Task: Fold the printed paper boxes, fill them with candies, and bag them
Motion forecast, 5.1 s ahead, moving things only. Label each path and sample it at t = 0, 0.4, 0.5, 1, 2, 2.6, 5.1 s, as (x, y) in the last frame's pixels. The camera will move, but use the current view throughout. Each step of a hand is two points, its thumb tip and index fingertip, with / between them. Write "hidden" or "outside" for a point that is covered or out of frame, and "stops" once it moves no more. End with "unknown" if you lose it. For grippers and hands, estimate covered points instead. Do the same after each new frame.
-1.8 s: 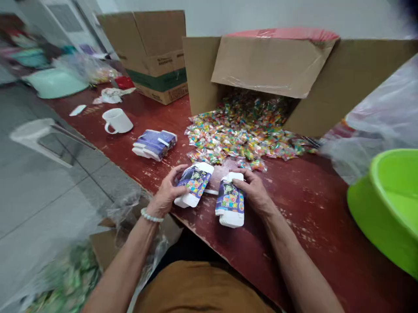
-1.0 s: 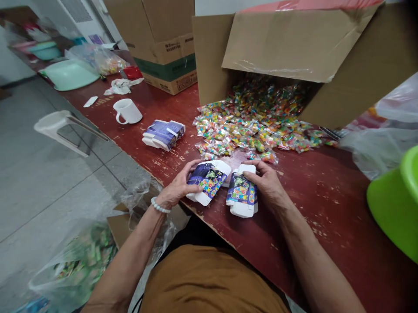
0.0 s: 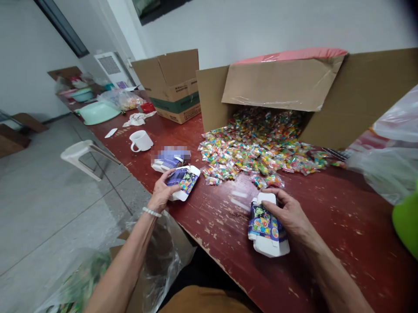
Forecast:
stack of flat purple printed boxes: (184, 182) (178, 167) (178, 166) (172, 168) stops
stack of flat purple printed boxes: (267, 225) (257, 221) (254, 219) (248, 222) (223, 196) (229, 201) (195, 186)
white paper band: (240, 200) (240, 200) (240, 200) (231, 199) (187, 217) (218, 284) hidden
left hand: (182, 186)/(176, 170) (180, 172)/(174, 160) (180, 173)/(174, 160) (235, 207)/(234, 201) (177, 201)/(168, 187) (233, 206)/(234, 200) (198, 185)/(199, 171)
right hand: (261, 201)/(263, 194) (254, 199)/(256, 191) (253, 198)/(255, 190) (252, 200)/(255, 191) (234, 180)/(241, 175) (230, 184)/(235, 173) outside

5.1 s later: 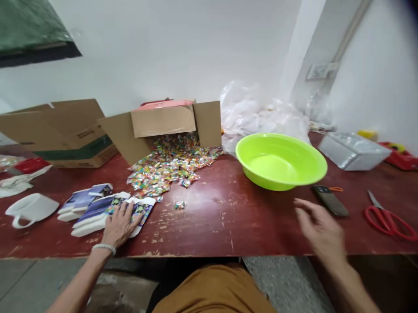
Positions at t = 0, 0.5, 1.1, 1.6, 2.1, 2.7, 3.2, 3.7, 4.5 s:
purple printed candy box: hidden hidden hidden (146, 211) (144, 211) (145, 237) (148, 236) (162, 227) (163, 247)
left hand: (138, 212)/(136, 201) (140, 214)/(136, 203) (143, 215)/(138, 203) (143, 213)/(137, 202) (136, 210)/(127, 199) (139, 238)/(162, 231) (157, 231)/(165, 228) (164, 227)/(151, 219) (160, 230)/(166, 227)
right hand: (277, 206)/(273, 199) (127, 183)/(126, 184) (152, 188)/(151, 187) (152, 202)/(156, 200) (152, 195)/(154, 198) (143, 210)/(147, 212) (149, 221)/(148, 210) (160, 217)/(168, 204) (167, 226)/(170, 225)

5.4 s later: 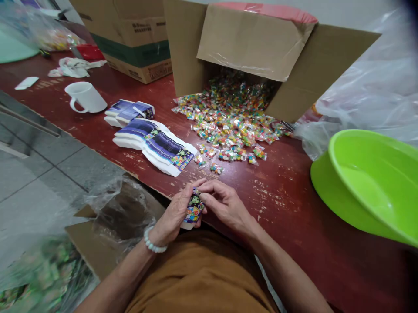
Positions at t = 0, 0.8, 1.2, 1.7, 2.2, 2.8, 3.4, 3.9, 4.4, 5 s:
purple printed candy box: (193, 209) (155, 233) (184, 202) (185, 205) (183, 207) (184, 209) (145, 217) hidden hidden hidden
purple printed candy box: hidden hidden hidden hidden hidden hidden hidden (180, 160) (181, 161) (183, 208)
small clear packet of colorful candies: (216, 170) (215, 170) (192, 191) hidden hidden hidden hidden hidden hidden hidden
left hand: (193, 185)/(205, 185) (157, 239)/(163, 230) (189, 210)/(191, 199) (192, 197)/(196, 192) (184, 181)/(198, 190) (184, 180)/(200, 191) (138, 198)/(148, 194) (176, 173)/(173, 157) (177, 173)/(169, 155) (182, 222)/(204, 212)
right hand: (200, 198)/(197, 197) (213, 175)/(213, 172) (193, 192)/(190, 185) (194, 193)/(191, 192) (191, 190)/(190, 190) (187, 194)/(187, 196) (166, 229)/(166, 186) (181, 159)/(194, 150) (191, 149)/(196, 154) (190, 175)/(193, 173)

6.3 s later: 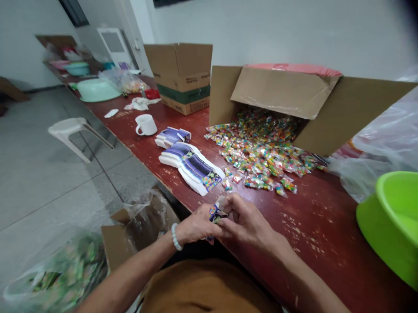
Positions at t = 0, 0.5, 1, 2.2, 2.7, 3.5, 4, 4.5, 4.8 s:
purple printed candy box: (217, 215) (220, 201) (221, 214) (215, 221) (199, 250) (207, 217) (210, 220) (209, 222) (203, 225)
small clear packet of colorful candies: (227, 185) (227, 185) (227, 185) (227, 185) (227, 181) (213, 202) hidden hidden hidden
left hand: (228, 234)/(222, 229) (223, 204)/(212, 187) (226, 204)/(222, 198) (215, 196)/(224, 197) (197, 246)/(199, 234) (215, 222)/(215, 209) (214, 201)/(220, 206) (205, 193)/(224, 198) (212, 202)/(222, 200)
right hand: (222, 218)/(221, 209) (227, 195)/(227, 187) (227, 196)/(230, 197) (221, 213)/(217, 209) (226, 185)/(226, 178) (216, 201)/(216, 195) (215, 207)/(213, 203) (214, 206)/(218, 209) (210, 218)/(211, 215)

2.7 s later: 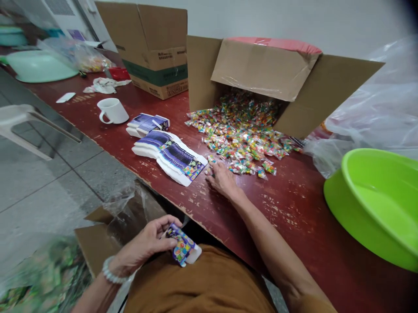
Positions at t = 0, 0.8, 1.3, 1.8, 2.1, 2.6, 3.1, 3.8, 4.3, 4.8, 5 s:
purple printed candy box: (182, 244) (188, 211) (190, 214) (189, 216) (184, 220) (169, 227) hidden hidden hidden hidden hidden
purple printed candy box: hidden hidden hidden hidden hidden hidden (195, 170) (194, 174) (189, 204) (196, 196) (195, 197)
small clear packet of colorful candies: (210, 171) (193, 196) hidden hidden hidden hidden hidden hidden hidden hidden hidden
left hand: (179, 242)/(181, 228) (196, 215)/(197, 201) (193, 195)/(202, 198) (185, 187)/(206, 189) (193, 195)/(204, 192) (161, 202)/(178, 206) (158, 193)/(156, 178) (189, 180)/(192, 171) (199, 212)/(201, 212) (197, 196)/(183, 180) (195, 196)/(186, 180)
right hand: (209, 176)/(209, 168) (196, 194)/(197, 187) (194, 200)/(193, 196) (193, 199)/(198, 202) (191, 212)/(192, 209) (167, 245)/(162, 211) (193, 170)/(204, 156) (204, 163)/(206, 163) (199, 182)/(198, 170) (199, 183)/(202, 179) (201, 186)/(203, 178)

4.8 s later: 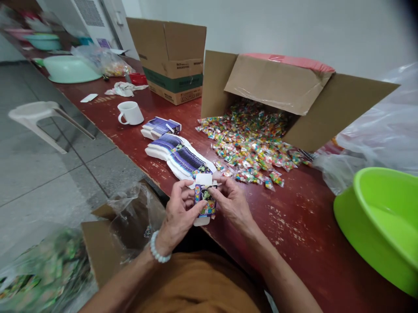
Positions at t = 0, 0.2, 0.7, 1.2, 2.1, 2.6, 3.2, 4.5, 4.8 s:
purple printed candy box: (205, 200) (204, 201) (208, 215) (204, 216) (198, 215) (190, 243) (187, 214) (197, 219) (198, 220)
small clear packet of colorful candies: hidden hidden (228, 175) (228, 175) (228, 175) (228, 173) (212, 183) hidden hidden
left hand: (207, 201)/(194, 184) (205, 201)/(197, 184) (209, 204)/(203, 198) (207, 203)/(199, 194) (200, 190)/(209, 190) (192, 238)/(191, 231) (194, 216)/(194, 205) (197, 191)/(210, 202) (193, 189)/(213, 193)
right hand: (210, 188)/(212, 184) (212, 191)/(213, 183) (213, 192)/(210, 197) (209, 195)/(210, 196) (203, 204)/(203, 205) (225, 175)/(230, 167) (215, 180)/(215, 179) (202, 201)/(200, 200) (200, 203)/(203, 206)

